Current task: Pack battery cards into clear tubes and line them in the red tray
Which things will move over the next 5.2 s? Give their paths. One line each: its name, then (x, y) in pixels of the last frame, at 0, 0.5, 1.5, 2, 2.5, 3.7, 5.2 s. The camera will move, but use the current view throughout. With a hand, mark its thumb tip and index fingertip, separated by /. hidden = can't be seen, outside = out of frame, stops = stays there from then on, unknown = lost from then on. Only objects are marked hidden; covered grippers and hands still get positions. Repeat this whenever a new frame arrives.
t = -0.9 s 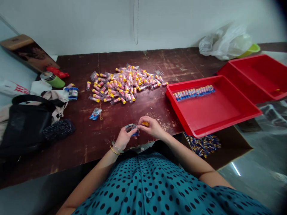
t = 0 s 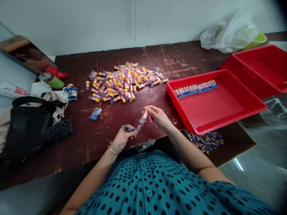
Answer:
stack of blue battery cards: (129, 129) (135, 131) (147, 125) (149, 118) (151, 113) (139, 125) (145, 128)
clear tube with yellow cap: (143, 118) (143, 125) (164, 118) (223, 84) (217, 83) stops
clear tube with yellow cap: (150, 121) (152, 123) hidden hidden hidden (149, 122) (151, 129)
left hand: (138, 132)/(134, 130) (142, 129)/(141, 132) (153, 121)/(154, 121) unknown
right hand: (147, 110)/(144, 110) (145, 122)/(145, 120) (173, 111)/(168, 112) (227, 77)/(227, 80) unknown

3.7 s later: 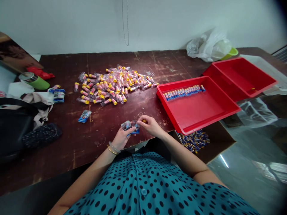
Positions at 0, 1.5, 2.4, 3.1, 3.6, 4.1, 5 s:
stack of blue battery cards: (129, 127) (135, 130) (144, 122) (138, 124) (134, 124) (113, 133) (127, 129)
clear tube with yellow cap: (140, 124) (141, 131) (196, 98) (206, 83) (203, 88) stops
clear tube with yellow cap: hidden hidden hidden hidden hidden (139, 94) (153, 104)
left hand: (136, 128)/(135, 124) (143, 129)/(143, 128) (149, 118)/(149, 119) unknown
right hand: (137, 122)/(139, 125) (142, 134)/(143, 128) (199, 93)/(197, 92) (208, 75)/(207, 77) (149, 80)/(148, 79) (137, 95)/(139, 91) (152, 105)/(152, 103)

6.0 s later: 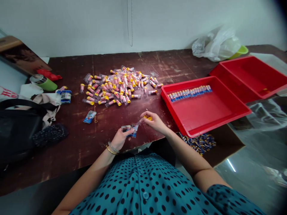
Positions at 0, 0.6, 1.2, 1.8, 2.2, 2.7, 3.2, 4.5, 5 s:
stack of blue battery cards: (128, 130) (131, 131) (131, 132) (132, 131) (136, 131) (139, 131) (139, 127) (155, 121) (154, 118)
clear tube with yellow cap: (140, 122) (144, 122) (145, 122) (146, 122) (146, 127) (144, 135) (146, 130) (167, 120) (218, 85)
clear tube with yellow cap: (149, 119) (155, 118) (157, 117) (159, 117) (156, 123) (156, 134) (155, 138) hidden hidden
left hand: (135, 129)/(133, 130) (142, 136)/(136, 136) (142, 137)/(136, 137) (144, 136)/(139, 136) (144, 132)/(143, 131) (147, 131)/(146, 130) (148, 127)/(148, 125) (162, 119)/(160, 121) unknown
right hand: (142, 118)/(142, 118) (148, 116)/(148, 115) (149, 115)/(151, 116) (151, 115)/(152, 116) (148, 122)/(149, 123) (147, 134)/(147, 132) (145, 142)/(152, 120) (172, 115)/(166, 117) (220, 84)/(220, 86)

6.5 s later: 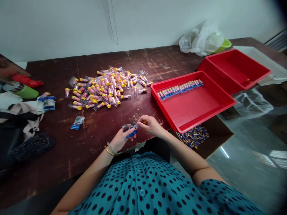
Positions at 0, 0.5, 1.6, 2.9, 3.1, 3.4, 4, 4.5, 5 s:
stack of blue battery cards: (129, 130) (126, 129) (127, 130) (133, 132) (133, 131) (134, 131) (137, 126) stops
clear tube with yellow cap: (140, 124) (141, 121) (142, 119) (139, 132) (139, 132) (139, 133) (141, 128) stops
left hand: (136, 129)/(137, 128) (134, 128)/(131, 127) (138, 133)/(134, 131) (140, 130)/(140, 128) (141, 130)/(141, 128) (142, 131)/(141, 130) (144, 124)/(145, 123) stops
right hand: (138, 123)/(139, 126) (141, 119)/(139, 118) (146, 113)/(143, 108) (139, 131)/(140, 127) (141, 133)/(141, 129) (142, 132)/(141, 131) (140, 138)/(148, 118) (140, 138)/(146, 117) (141, 134)/(143, 119)

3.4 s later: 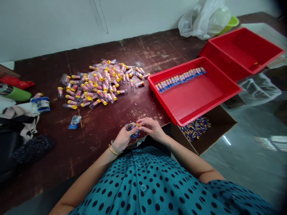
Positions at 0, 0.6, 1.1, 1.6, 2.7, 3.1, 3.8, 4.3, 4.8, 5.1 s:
stack of blue battery cards: (131, 128) (134, 123) (133, 123) (133, 122) (129, 116) (128, 115) (109, 137) (105, 144) (107, 151) (108, 149)
clear tube with yellow cap: (137, 130) (139, 124) (138, 124) (139, 123) (200, 68) (200, 62) (203, 73) stops
clear tube with yellow cap: (140, 84) (140, 84) (140, 84) (140, 84) (140, 84) (140, 84) (131, 87) (125, 132) (123, 142) (130, 129)
clear tube with yellow cap: (132, 85) (132, 85) (132, 85) (132, 85) (132, 85) (132, 85) (131, 105) (130, 127) (127, 138) (139, 125)
left hand: (139, 128)/(139, 126) (141, 120)/(142, 119) stops
right hand: (139, 128)/(138, 127) (138, 135)/(145, 113) (138, 135)/(143, 113) (139, 131)/(140, 115) (201, 66)/(201, 67) (197, 54)/(195, 55) (130, 82)/(132, 82) (121, 134)/(123, 131) (117, 146)/(118, 145) (130, 131)/(130, 125)

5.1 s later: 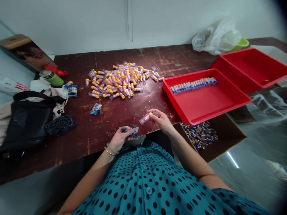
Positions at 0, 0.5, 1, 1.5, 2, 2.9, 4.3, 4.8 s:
stack of blue battery cards: (126, 130) (129, 127) (128, 128) (132, 128) (130, 127) (135, 128) (135, 126) (131, 122)
clear tube with yellow cap: (145, 118) (147, 119) (147, 114) (142, 127) (149, 117) (142, 128) (216, 78) (216, 78)
clear tube with yellow cap: (155, 115) (154, 117) (159, 111) (148, 126) (160, 112) (150, 126) (182, 98) (144, 116)
left hand: (134, 130)/(132, 131) (137, 127)/(133, 128) (137, 131)/(134, 131) (139, 128)/(138, 130) (139, 130)/(135, 129) (142, 127)/(141, 129) (140, 122)/(142, 121) (140, 122)/(138, 123)
right hand: (149, 116)/(147, 113) (145, 119)/(145, 118) (151, 112)/(149, 109) (142, 127)/(141, 126) (152, 111)/(150, 111) (142, 127)/(143, 124) (181, 92)/(180, 95) (142, 117)/(142, 118)

